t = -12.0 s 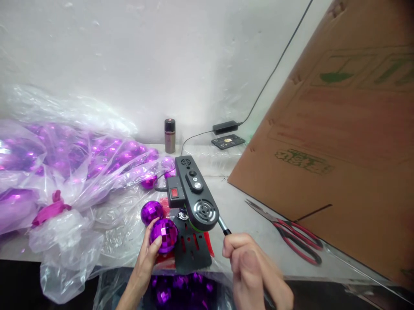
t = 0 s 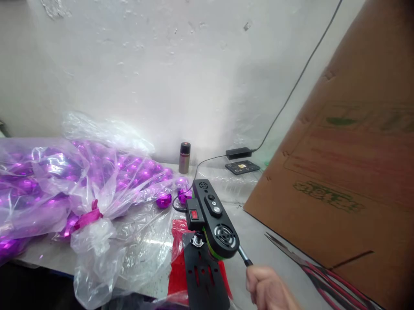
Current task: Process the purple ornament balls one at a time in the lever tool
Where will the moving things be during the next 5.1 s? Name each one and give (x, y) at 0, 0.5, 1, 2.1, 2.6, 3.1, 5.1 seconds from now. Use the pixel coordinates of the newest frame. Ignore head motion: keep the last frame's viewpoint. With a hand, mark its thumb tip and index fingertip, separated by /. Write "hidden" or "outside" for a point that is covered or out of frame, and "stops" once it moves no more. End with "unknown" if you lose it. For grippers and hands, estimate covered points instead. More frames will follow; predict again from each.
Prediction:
purple faceted ornament ball: (164, 201) (166, 199) (168, 252) (197, 270) (204, 273) (205, 274) (208, 272)
metal lever handle with black grip: hidden hidden hidden (253, 255) (251, 256) (249, 265) (248, 269)

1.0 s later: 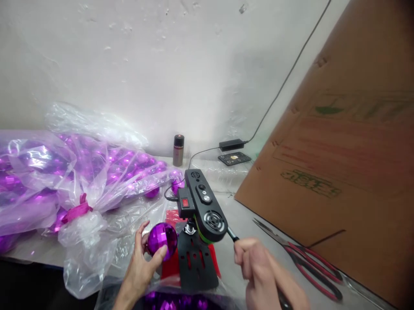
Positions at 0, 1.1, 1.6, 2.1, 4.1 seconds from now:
purple faceted ornament ball: (162, 241) (190, 256) (197, 258) (199, 259) (201, 257)
metal lever handle with black grip: hidden (239, 238) (238, 240) (236, 248) (235, 251)
left hand: (161, 239)/(149, 222) (192, 264)/(187, 234) (205, 269)/(191, 235) stops

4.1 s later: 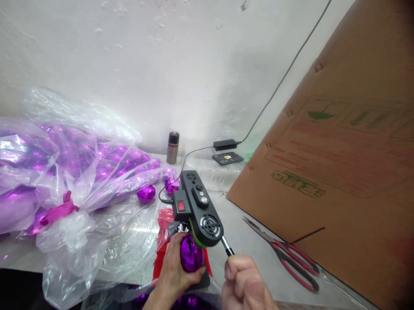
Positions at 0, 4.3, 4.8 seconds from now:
purple faceted ornament ball: (147, 194) (192, 257) (192, 257)

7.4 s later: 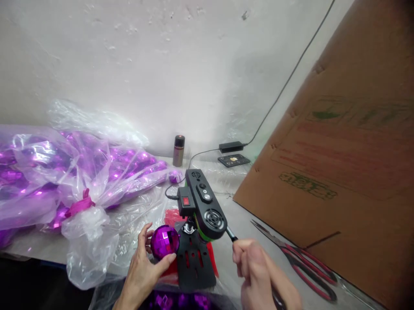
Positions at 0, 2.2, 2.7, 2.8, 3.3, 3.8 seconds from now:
purple faceted ornament ball: (165, 243) (195, 260) stops
metal lever handle with black grip: (234, 239) hidden hidden hidden (234, 250) (234, 250)
left hand: (166, 247)/(150, 225) (201, 271)/(189, 239) (200, 271)/(190, 237) (200, 272)/(189, 237) (199, 269)/(189, 236) (199, 267)/(189, 235)

